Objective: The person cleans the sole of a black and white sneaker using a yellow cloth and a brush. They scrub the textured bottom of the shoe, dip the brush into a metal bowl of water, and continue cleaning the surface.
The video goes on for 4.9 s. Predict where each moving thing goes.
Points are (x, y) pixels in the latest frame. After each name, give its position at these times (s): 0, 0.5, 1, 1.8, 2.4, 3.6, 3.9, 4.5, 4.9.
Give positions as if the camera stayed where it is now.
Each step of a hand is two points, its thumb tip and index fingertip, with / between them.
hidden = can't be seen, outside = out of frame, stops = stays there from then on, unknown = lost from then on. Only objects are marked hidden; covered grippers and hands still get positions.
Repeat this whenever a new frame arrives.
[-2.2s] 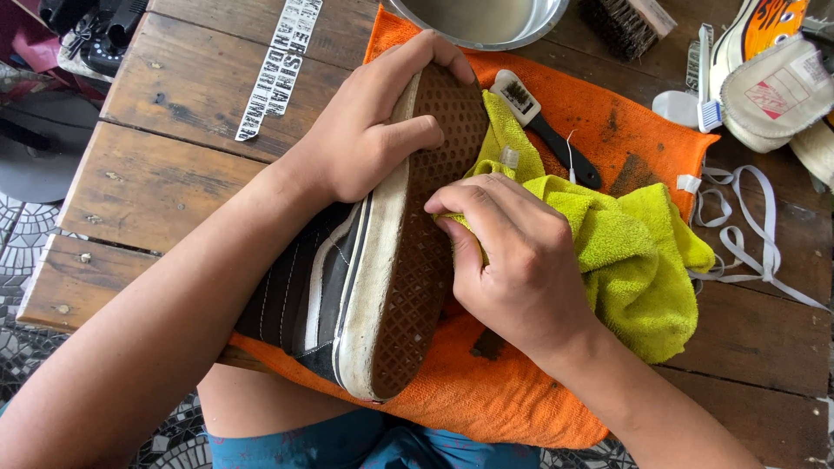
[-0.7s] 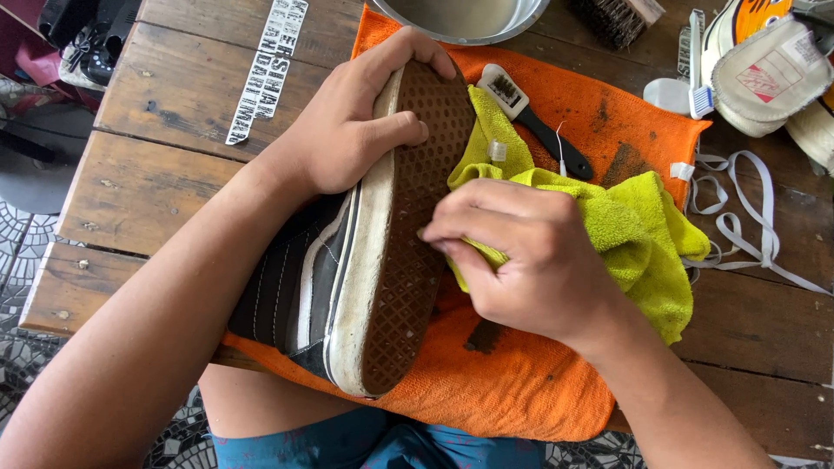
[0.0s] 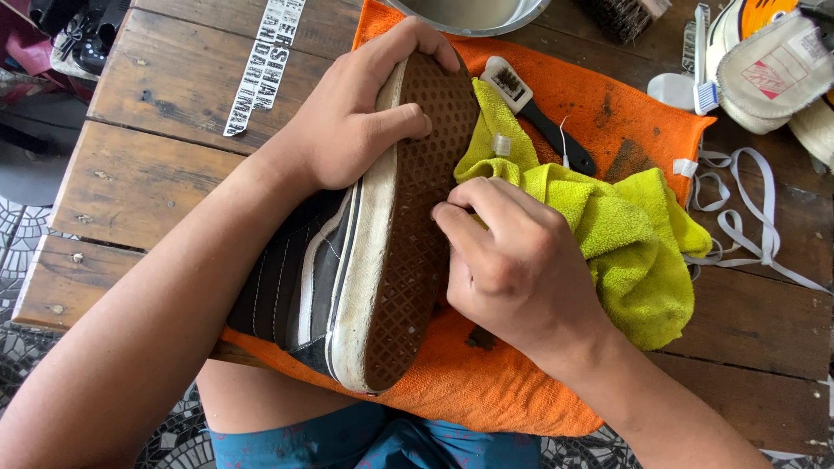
yellow cloth: (606, 234) (637, 220) (610, 221) (612, 226) (618, 227) (618, 238) (614, 238) (610, 239) (605, 236)
right hand: (487, 216)/(447, 218) (492, 196)/(485, 205) (450, 214)/(454, 224) (456, 218)/(453, 247) (431, 229)/(437, 222) (423, 255)/(433, 257) (431, 255)/(437, 256) (429, 263)/(432, 275) (416, 258)/(419, 260)

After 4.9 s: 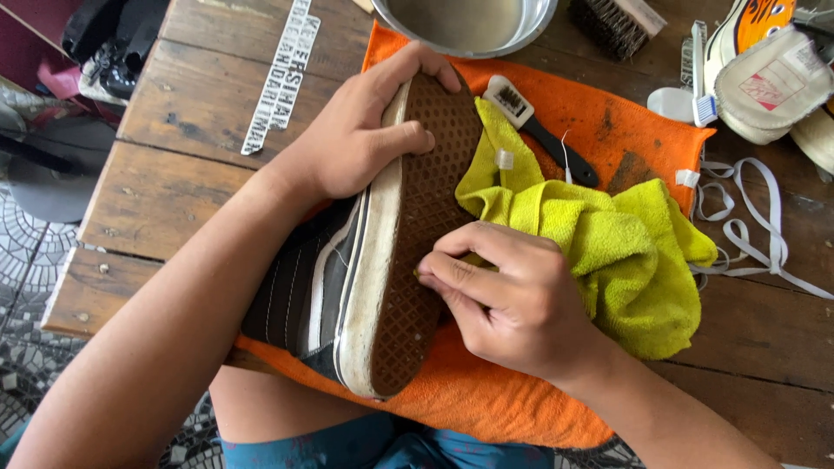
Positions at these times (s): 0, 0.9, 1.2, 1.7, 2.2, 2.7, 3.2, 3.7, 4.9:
yellow cloth: (602, 242) (606, 237) (595, 236) (592, 238) (584, 241) (574, 241) (577, 241) (572, 244) (585, 250)
right hand: (421, 266)/(425, 267) (428, 282)/(435, 282) (432, 275)/(417, 265) (441, 282)/(419, 281) (409, 283)/(403, 286) (399, 277)/(398, 278) (413, 286)/(406, 278) (399, 305)/(391, 302) (398, 307)/(396, 311)

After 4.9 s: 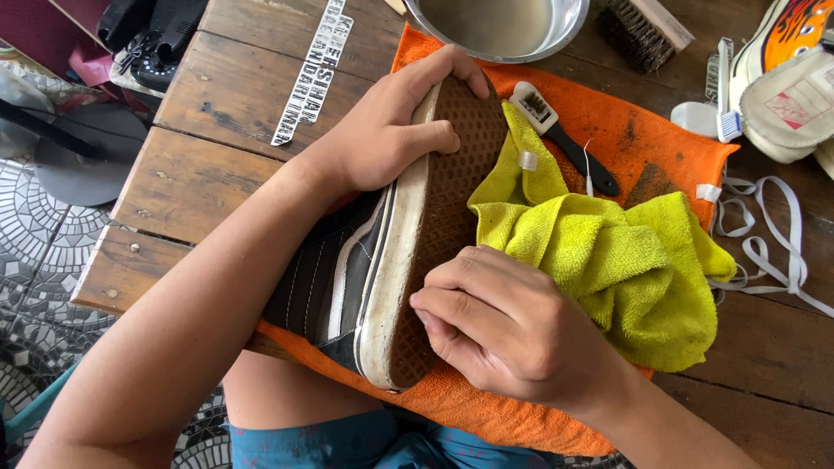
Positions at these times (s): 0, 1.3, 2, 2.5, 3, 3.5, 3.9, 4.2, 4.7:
yellow cloth: (610, 254) (607, 252) (593, 252) (608, 240) (607, 238) (620, 224) (611, 242) (616, 242) (618, 240)
right hand: (421, 301)/(419, 305) (441, 301)/(447, 312) (447, 319)/(429, 318) (455, 292)/(461, 293) (469, 281)/(467, 288) (491, 285)/(489, 290) (481, 272)/(475, 288) (494, 278)/(465, 291) (465, 275)/(473, 287)

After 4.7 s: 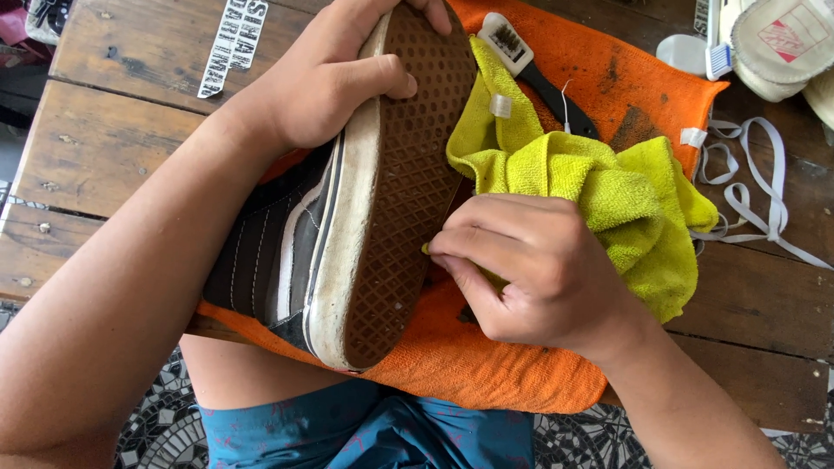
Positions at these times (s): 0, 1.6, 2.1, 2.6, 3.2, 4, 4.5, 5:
yellow cloth: (597, 193) (666, 155) (646, 119) (604, 178) (615, 169) (581, 193) stops
wooden brush with white bristles: hidden (597, 200) (601, 152) hidden hidden hidden hidden hidden
right hand: (430, 241)/(438, 254) outside (563, 240)/(559, 239) (418, 281)/(425, 287) (443, 273)/(452, 274) (413, 330)/(432, 336) (405, 313)/(422, 322) (401, 307)/(412, 308)

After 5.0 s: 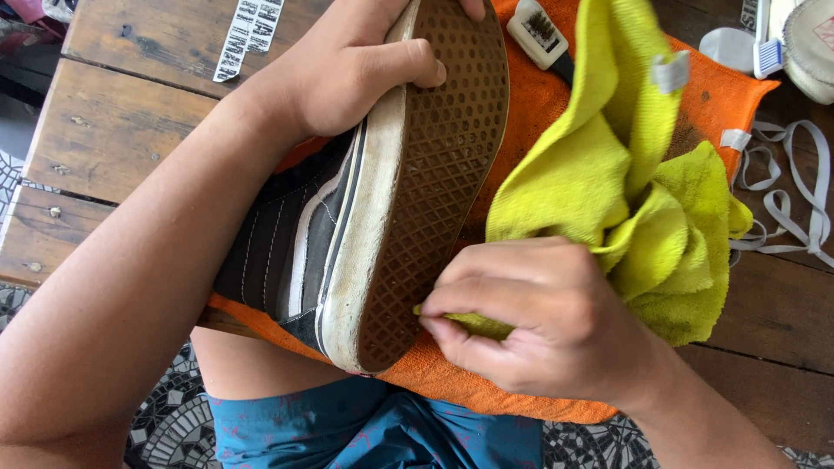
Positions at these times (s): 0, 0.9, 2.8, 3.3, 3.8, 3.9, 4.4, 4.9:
yellow cloth: (618, 193) (621, 188) (569, 218) (565, 220) (611, 161) (631, 112) (703, 153) (685, 143)
wooden brush with white bristles: hidden hidden hidden hidden hidden (585, 113) (630, 131) (605, 69)
right hand: (418, 308)/(430, 310) (445, 307)/(450, 306) (424, 349)/(428, 337) (410, 334)/(413, 344) (493, 225)/(498, 231) (564, 171)/(564, 176) (802, 97)/(776, 108) (485, 146)/(486, 154)

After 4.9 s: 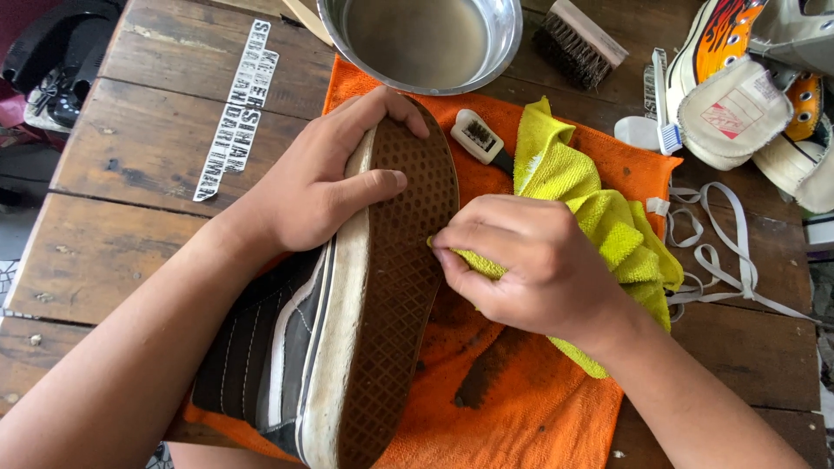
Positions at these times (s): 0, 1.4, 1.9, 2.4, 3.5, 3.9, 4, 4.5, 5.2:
yellow cloth: (602, 232) (601, 241) (589, 240) (584, 237) (562, 240) (570, 237) (592, 240) (607, 238) (603, 231)
right hand: (440, 240)/(442, 248) (424, 244)/(417, 247) (423, 232)/(421, 238) (411, 248)/(417, 256) (385, 267)/(386, 266) (403, 262)/(406, 271) (438, 233)/(442, 240) (450, 238)/(460, 252) (482, 231)/(453, 245)

